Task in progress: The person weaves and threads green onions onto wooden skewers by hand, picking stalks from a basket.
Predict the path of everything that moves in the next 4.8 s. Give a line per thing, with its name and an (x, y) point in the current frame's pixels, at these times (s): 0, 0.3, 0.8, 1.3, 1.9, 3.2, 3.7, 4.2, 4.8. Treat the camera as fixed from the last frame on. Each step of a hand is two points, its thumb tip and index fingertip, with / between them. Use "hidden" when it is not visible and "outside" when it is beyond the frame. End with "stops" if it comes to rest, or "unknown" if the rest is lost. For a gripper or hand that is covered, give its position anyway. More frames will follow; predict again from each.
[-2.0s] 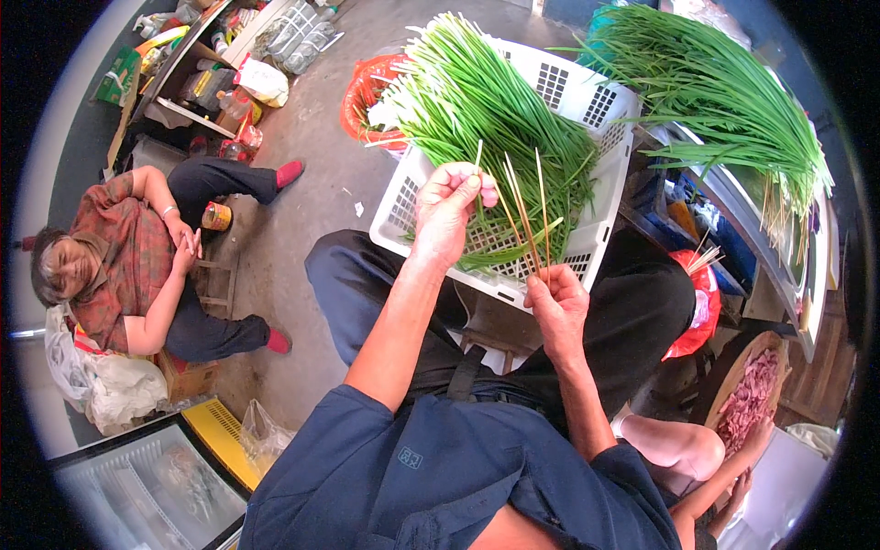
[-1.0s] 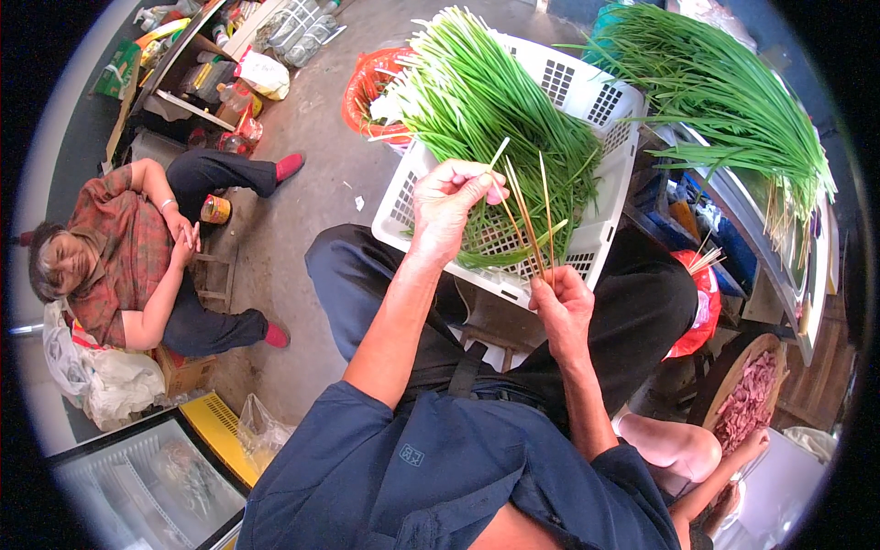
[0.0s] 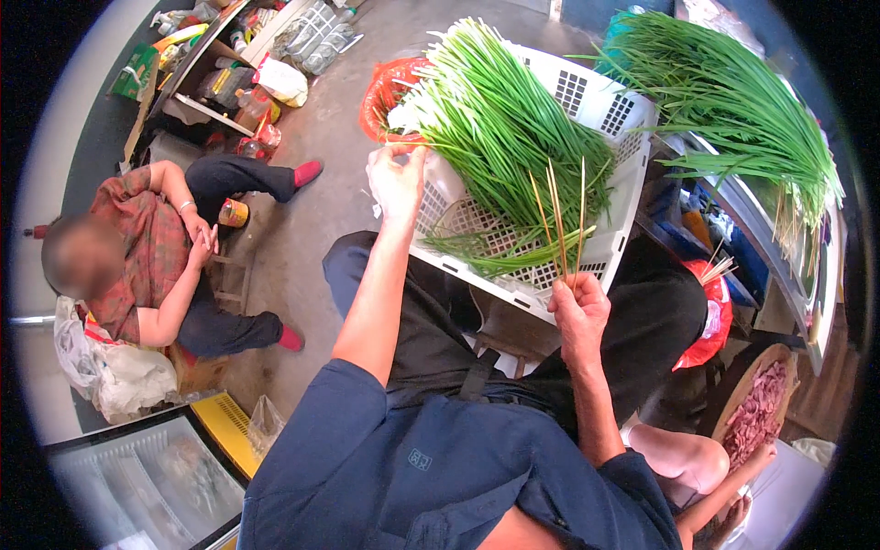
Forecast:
bunch of wooden skewers: (564, 234) (563, 232) (551, 233) (542, 235) (543, 238) (549, 231) stops
green onion stalk: hidden (441, 154) (457, 180) (493, 199) (495, 202) (518, 230) (518, 230) (516, 228) hidden
left hand: (415, 150)/(407, 150) (423, 144)/(422, 144) (454, 155)/(452, 150) (492, 180)/(492, 179) (498, 182)/(500, 186) (429, 142)/(426, 145) (417, 137)/(419, 135) (425, 141)/(428, 139) (434, 134)/(437, 122)

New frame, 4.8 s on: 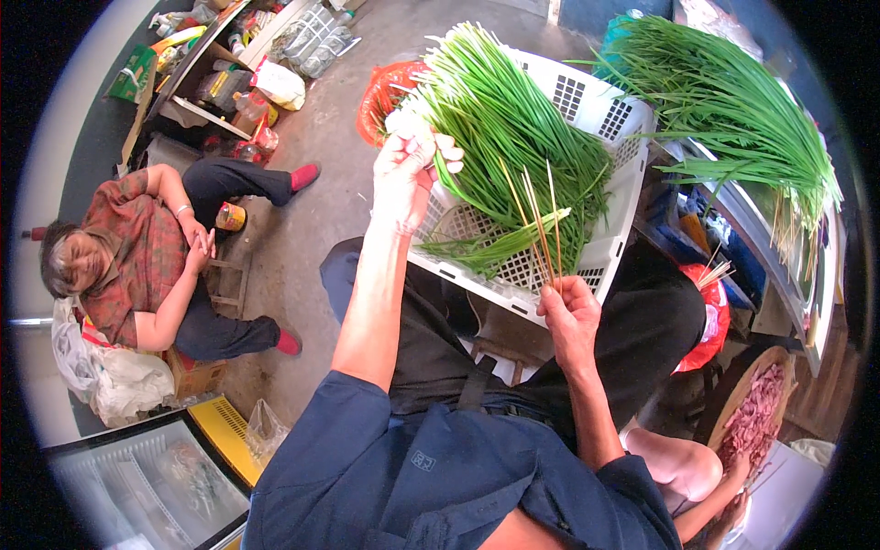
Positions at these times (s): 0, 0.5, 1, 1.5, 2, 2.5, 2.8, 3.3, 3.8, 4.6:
pair of green onion stalks: (443, 172) (448, 179) (468, 196) (471, 194) (470, 196) stops
left hand: (430, 141)/(433, 128) (440, 146)/(444, 136) (475, 176)/(480, 163) (472, 170)/(478, 157) (472, 170)/(478, 161) (473, 173)/(478, 163) (477, 178)/(485, 172) (470, 173)/(476, 170) (470, 173)/(476, 171) (480, 175)/(484, 175)

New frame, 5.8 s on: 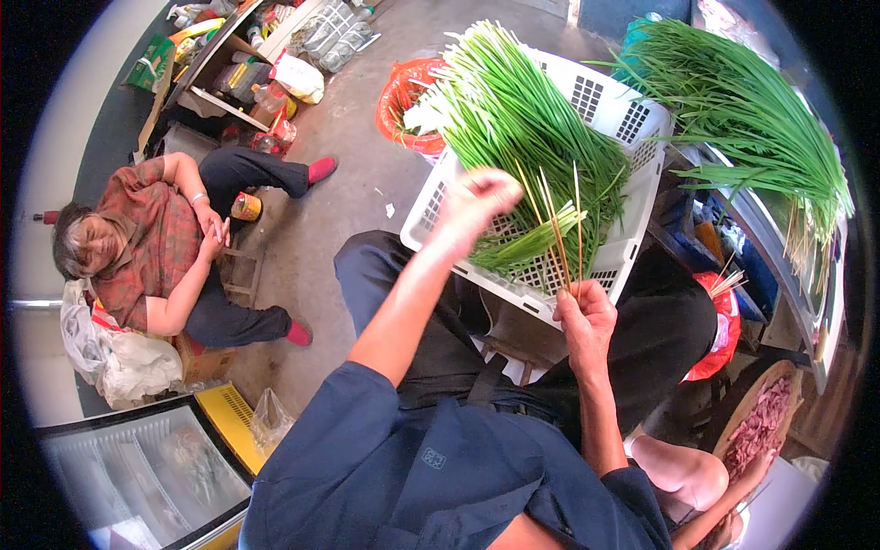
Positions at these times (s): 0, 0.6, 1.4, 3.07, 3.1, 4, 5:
bunch of wooden skewers: (561, 238) (557, 241) (556, 243) (547, 249) (546, 249) (553, 235) (543, 236)
green onion stalk: hidden hidden (436, 162) (485, 208) (484, 206) (513, 236) hidden
left hand: (515, 190)/(513, 189) (436, 138)/(435, 142) (396, 128)/(393, 123) (489, 183)/(491, 176) (487, 182)/(489, 177) (490, 167)/(487, 164) (465, 156)/(465, 154)
right hand: (561, 293)/(565, 298) (558, 294)/(561, 299) (556, 295)/(561, 298) (553, 303)/(557, 306) (553, 303)/(556, 306) (556, 292)/(558, 297) (548, 292)/(549, 290)

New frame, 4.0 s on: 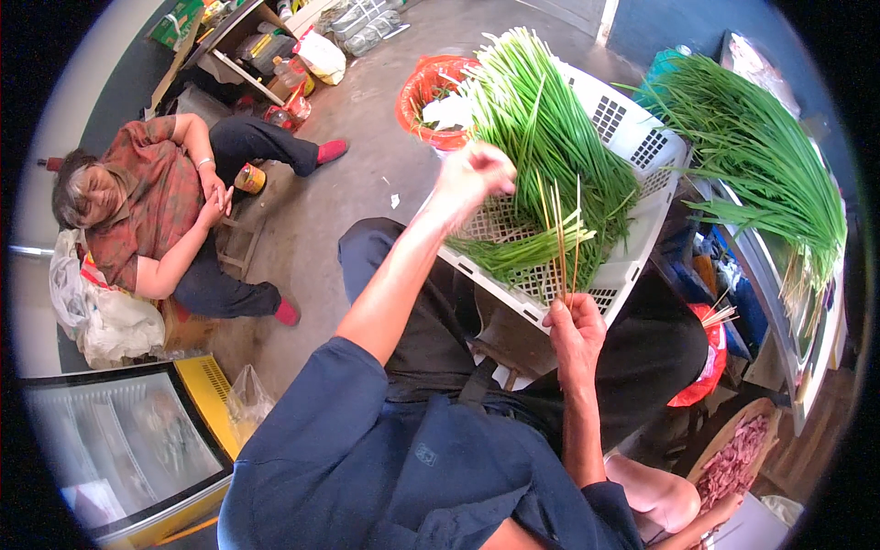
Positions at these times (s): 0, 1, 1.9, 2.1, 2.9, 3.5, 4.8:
bunch of wooden skewers: (562, 247) (553, 246) (547, 246) (548, 247) (566, 252) (593, 252) (570, 249)
green onion stalk: hidden (485, 184) (506, 196) (507, 197) (528, 238) hidden hidden
left hand: (510, 171)/(507, 168) (489, 156)/(489, 154) (512, 169)/(515, 164) (512, 169)/(515, 164) (550, 234)/(552, 230) (541, 104)/(524, 103) (545, 176)/(542, 164)
right hand: (558, 303)/(559, 308) (550, 302)/(551, 300) (547, 304)/(547, 304) (547, 303)/(548, 303) (556, 306)/(556, 310) (579, 304)/(578, 304) (559, 303)/(559, 305)

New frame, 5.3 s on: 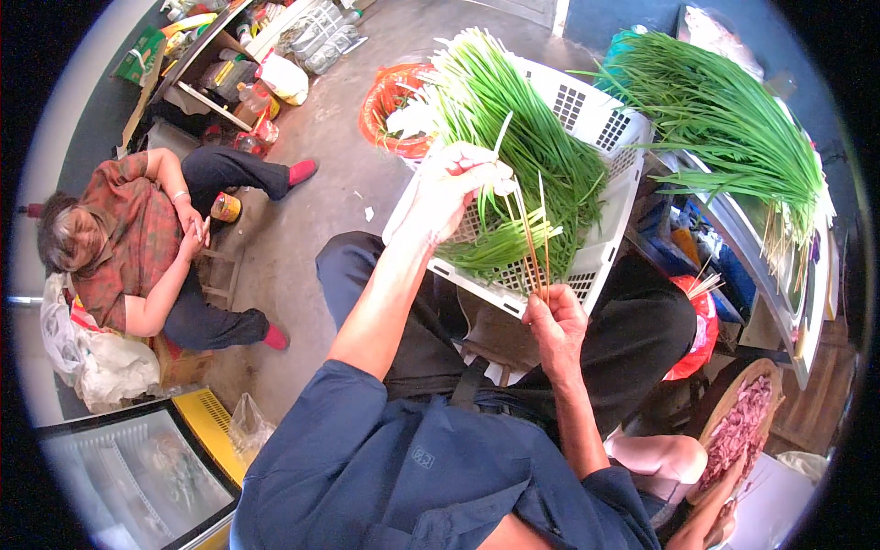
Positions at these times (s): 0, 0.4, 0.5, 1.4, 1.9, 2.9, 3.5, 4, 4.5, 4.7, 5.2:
green onion stalk: hidden hidden hidden hidden (401, 116) (483, 201) (482, 194) (484, 197) (484, 195) (482, 195) (477, 201)
left hand: (493, 169)/(493, 155) (495, 179)/(495, 168) (499, 180)/(498, 170) (437, 152)/(433, 152) (374, 101)/(374, 103) (487, 179)/(494, 164) (488, 177)/(497, 162) (491, 179)/(500, 165) (491, 173)/(493, 174) stops

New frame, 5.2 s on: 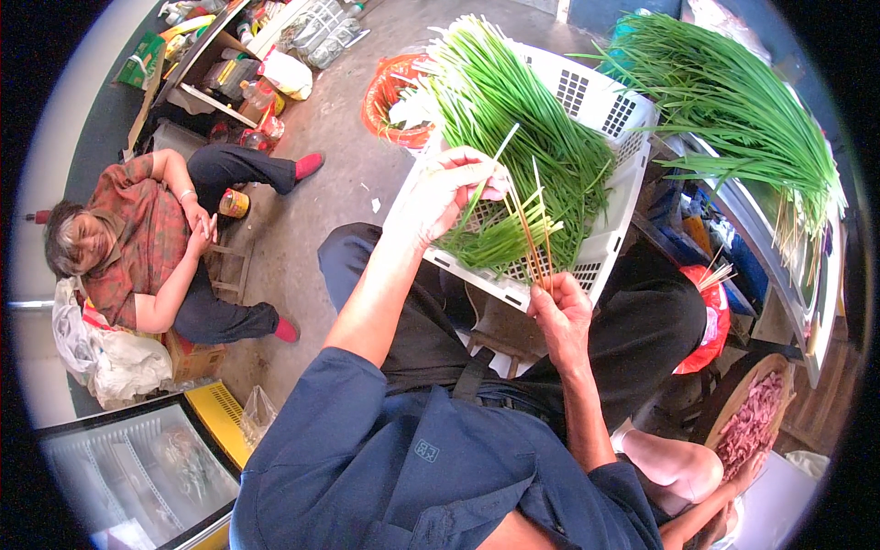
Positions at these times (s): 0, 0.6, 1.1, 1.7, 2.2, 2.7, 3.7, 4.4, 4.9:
green onion stalk: hidden hidden hidden (436, 134) (414, 145) (458, 170) (458, 167) (483, 195) hidden
left hand: (486, 165)/(489, 163) (502, 182)/(507, 175) (425, 112)/(423, 112) (421, 121)/(418, 124) (417, 112)/(416, 104) (459, 141)/(455, 129) (452, 141)/(462, 147) (489, 176)/(491, 156) (444, 118)/(430, 124)

